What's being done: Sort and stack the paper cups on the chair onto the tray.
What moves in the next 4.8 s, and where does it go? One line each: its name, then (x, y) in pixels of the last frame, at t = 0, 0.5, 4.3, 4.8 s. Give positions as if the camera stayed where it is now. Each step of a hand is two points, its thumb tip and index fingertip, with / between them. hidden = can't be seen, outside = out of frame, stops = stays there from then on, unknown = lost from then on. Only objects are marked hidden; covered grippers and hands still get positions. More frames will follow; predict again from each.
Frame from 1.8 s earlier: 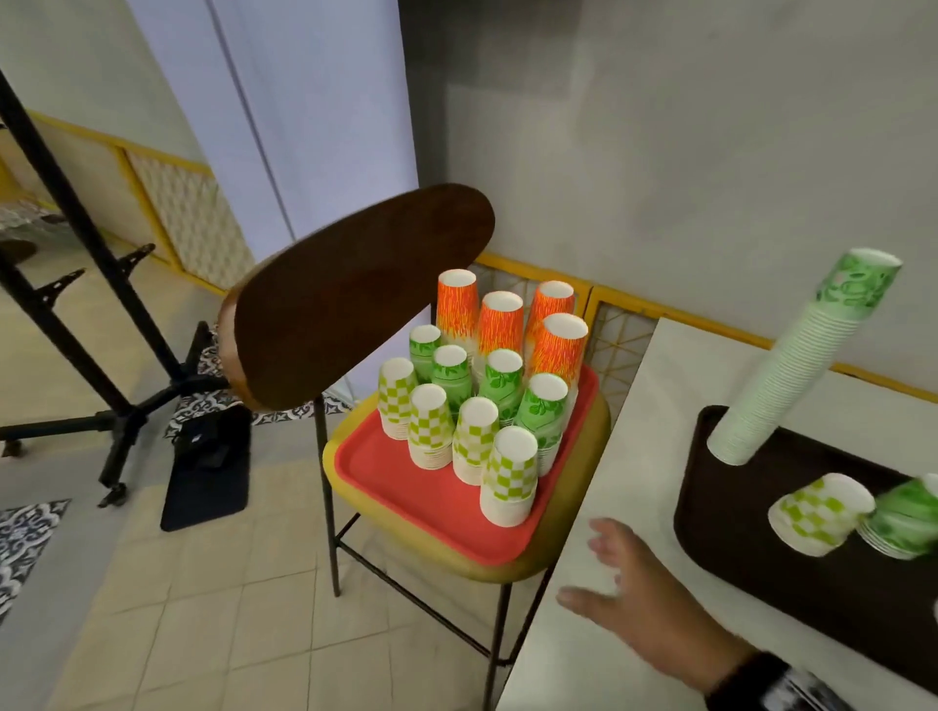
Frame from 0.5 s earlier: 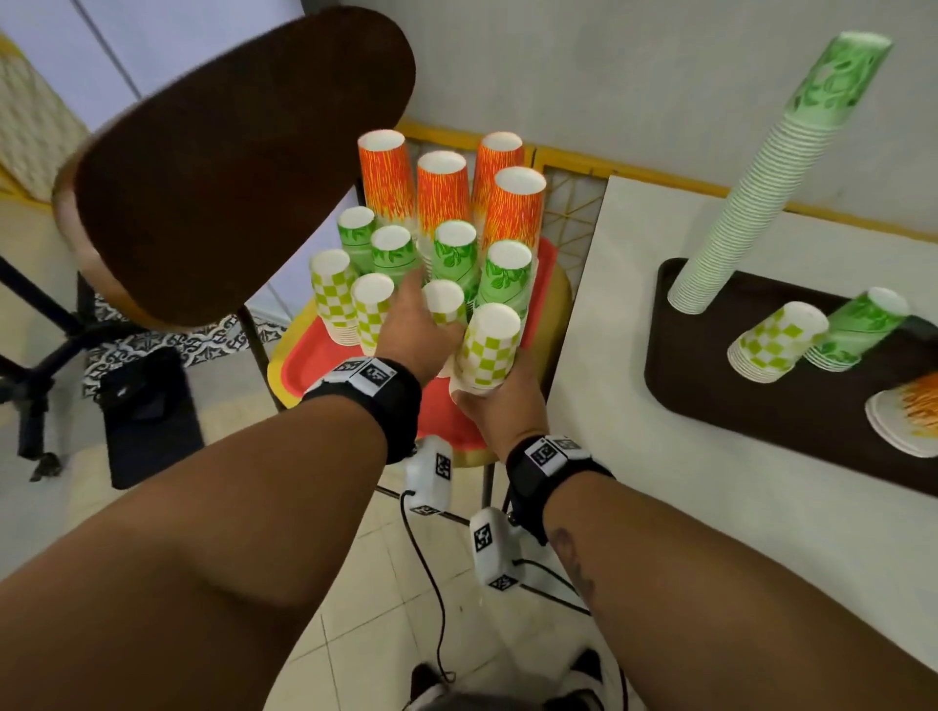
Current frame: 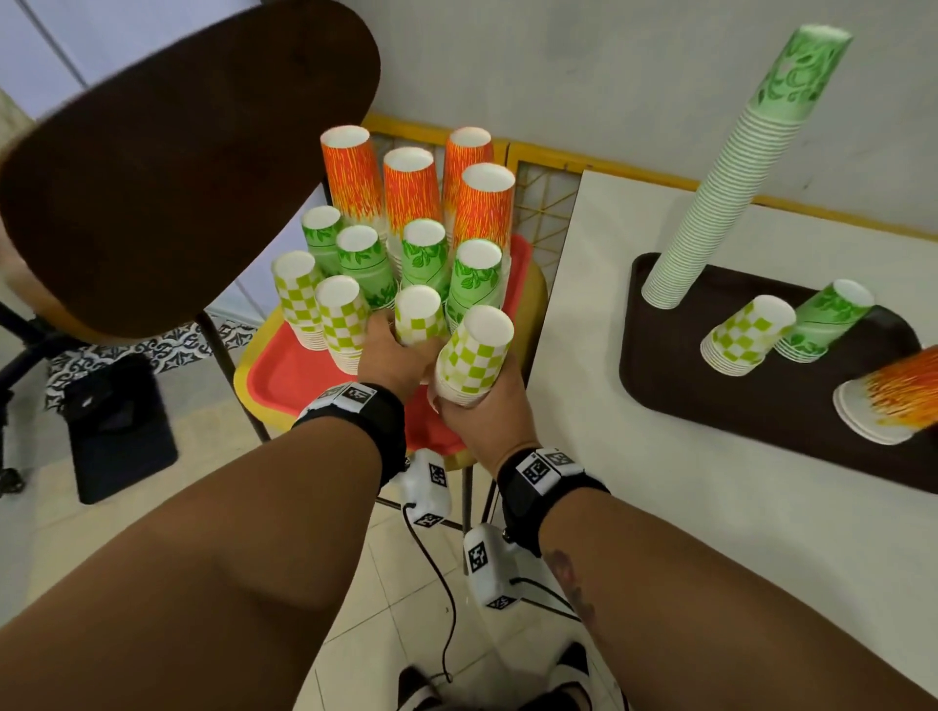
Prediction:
green checkered cup stack: (472, 356) (517, 352) hidden hidden
green checkered cup stack: (343, 321) (343, 321) hidden (385, 344)
left hand: (445, 336)/(400, 317) (467, 360)/(428, 336) unknown
right hand: (431, 390)/(475, 355) (489, 398)/(531, 351) unknown

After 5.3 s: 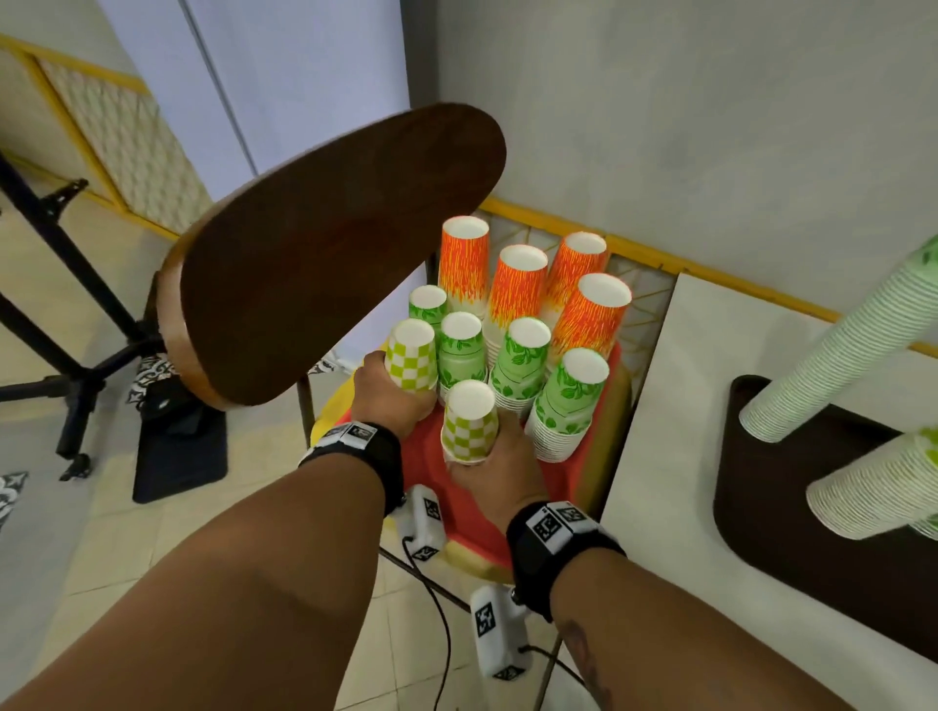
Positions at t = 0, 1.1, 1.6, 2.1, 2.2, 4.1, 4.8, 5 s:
green checkered cup stack: (469, 422) outside outside hidden hidden hidden hidden hidden
green checkered cup stack: (410, 359) (860, 236) (833, 226) hidden hidden outside stops
left hand: (442, 381)/(408, 368) outside outside unknown
right hand: (443, 458)/(477, 423) outside outside unknown

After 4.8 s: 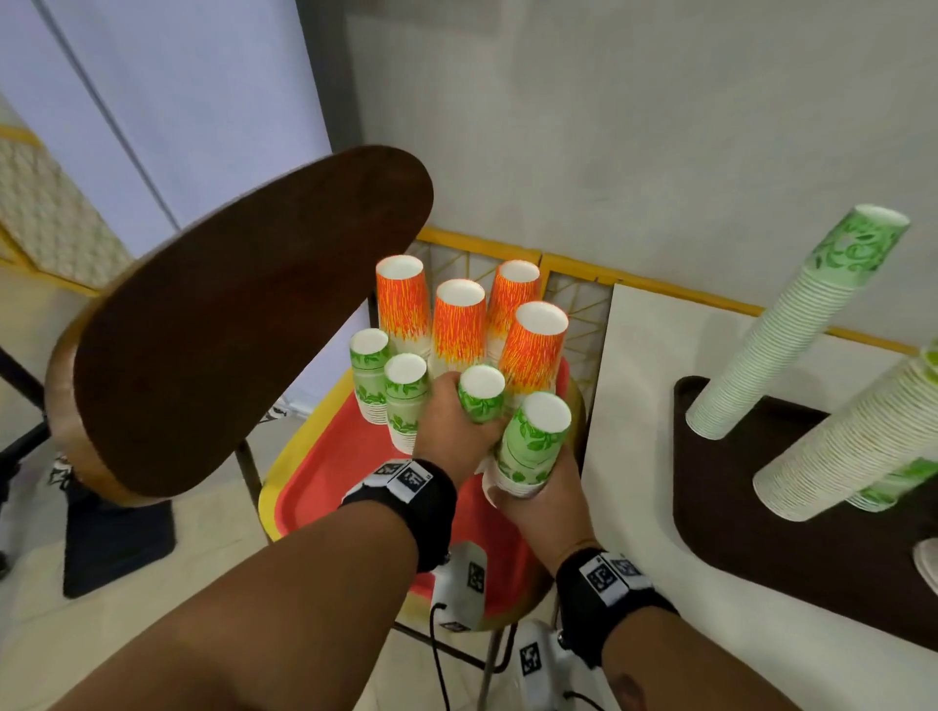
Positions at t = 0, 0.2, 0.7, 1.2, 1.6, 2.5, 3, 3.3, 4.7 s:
green leaf-print cup stack: (529, 444) (531, 449) (573, 472) (851, 587) outside outside hidden hidden hidden
green leaf-print cup stack: (481, 397) (477, 405) (479, 424) (652, 487) outside (899, 472) hidden hidden hidden
left hand: (510, 417)/(473, 385) (509, 429)/(472, 406) (508, 456)/(477, 419) (700, 550)/(671, 495) outside outside/(912, 442) unknown
right hand: (486, 476)/(508, 447) (480, 479)/(520, 439) (514, 507)/(559, 461) (701, 603)/(743, 538) outside (847, 484)/(907, 468) unknown

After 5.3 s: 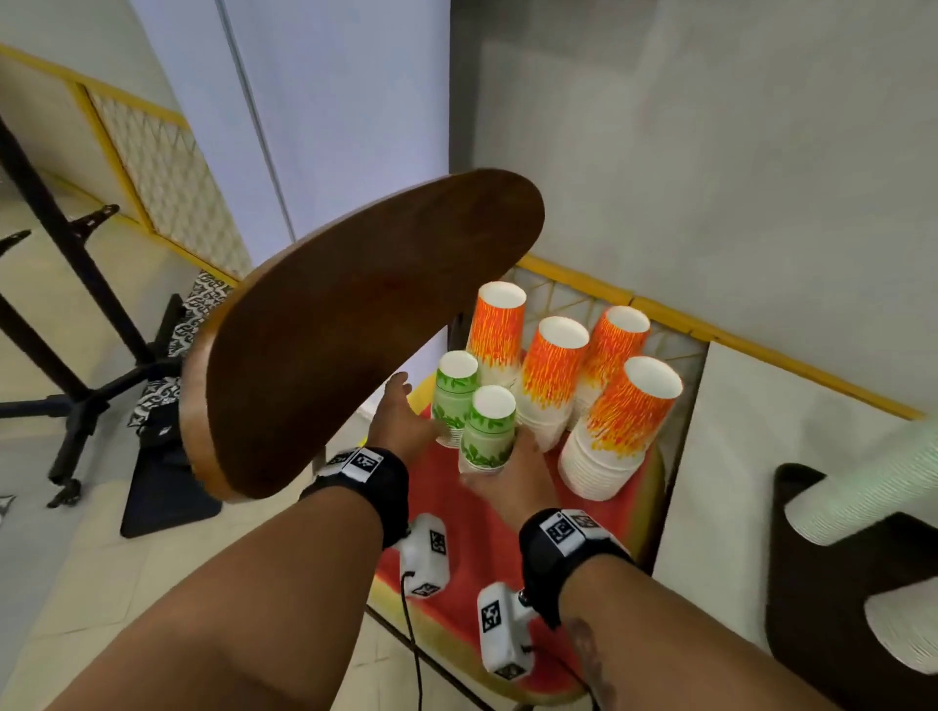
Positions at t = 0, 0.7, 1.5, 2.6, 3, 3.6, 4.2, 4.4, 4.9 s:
green leaf-print cup stack: (488, 431) (498, 444) (551, 482) outside outside hidden hidden hidden hidden
green leaf-print cup stack: (454, 394) (463, 392) (507, 426) outside outside hidden hidden hidden outside
left hand: (448, 428)/(405, 374) (485, 438)/(449, 382) (535, 465)/(491, 427) outside outside unknown
right hand: (455, 472)/(489, 440) (470, 476)/(509, 439) (530, 530)/(560, 471) outside outside unknown

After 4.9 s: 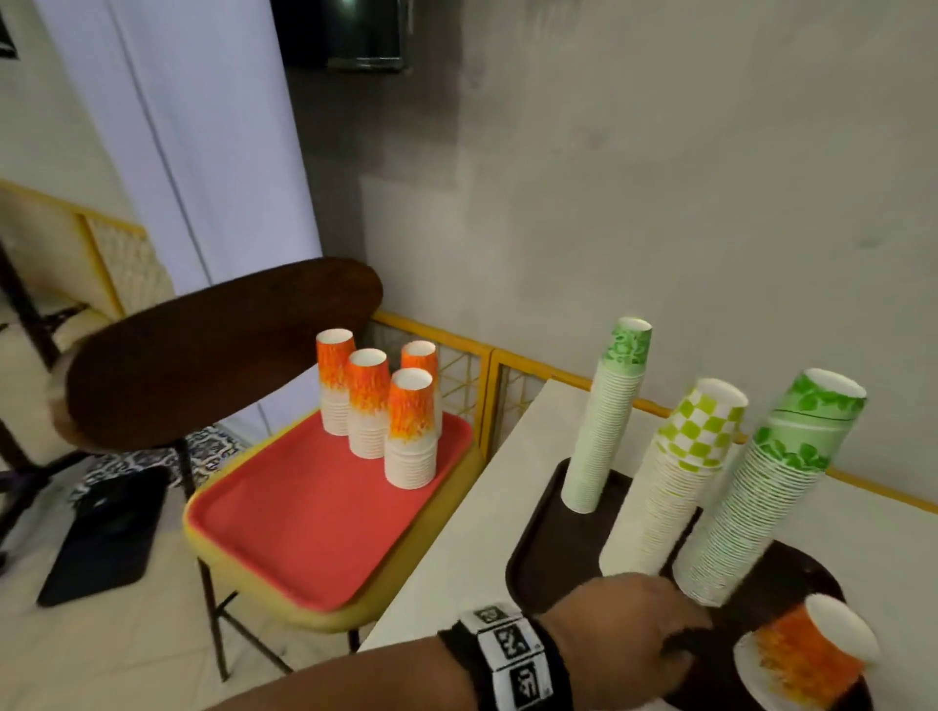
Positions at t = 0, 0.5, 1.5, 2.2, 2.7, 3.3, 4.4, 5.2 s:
orange flame-print cup stack: (410, 427) (410, 427) (415, 429) (400, 428) (430, 451) (750, 598) (810, 624) hidden
orange flame-print cup stack: (368, 403) (368, 403) (376, 393) (372, 402) (369, 421) (635, 542) hidden hidden

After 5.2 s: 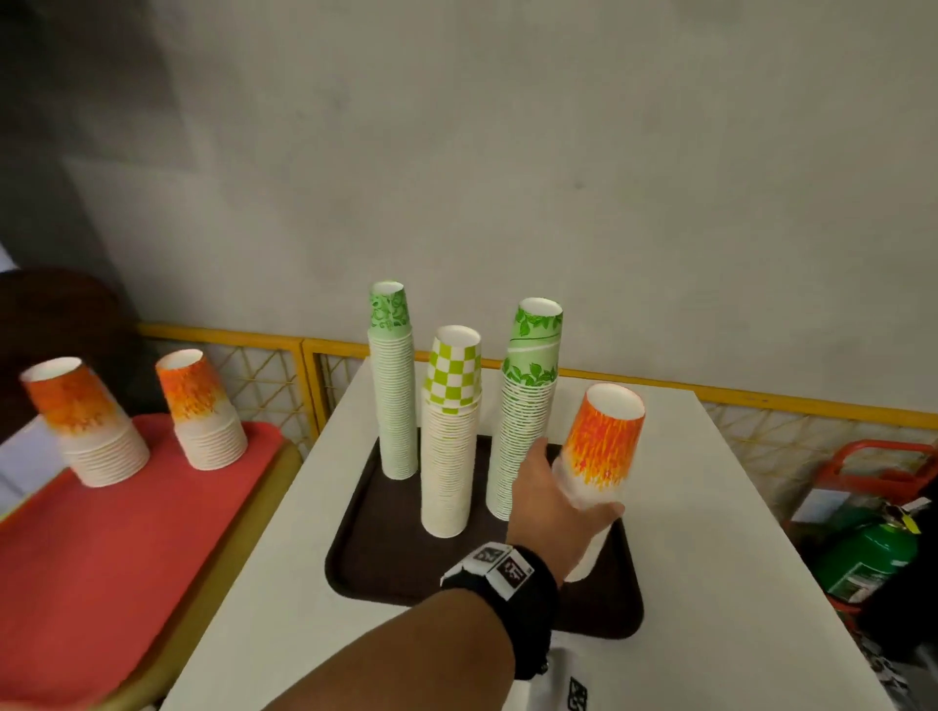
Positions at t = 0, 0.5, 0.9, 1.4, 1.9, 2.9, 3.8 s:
orange flame-print cup stack: (201, 409) (201, 409) (201, 409) hidden hidden (188, 432) (608, 446)
orange flame-print cup stack: (85, 421) (85, 421) (85, 421) (85, 421) (85, 421) (122, 414) (495, 440)

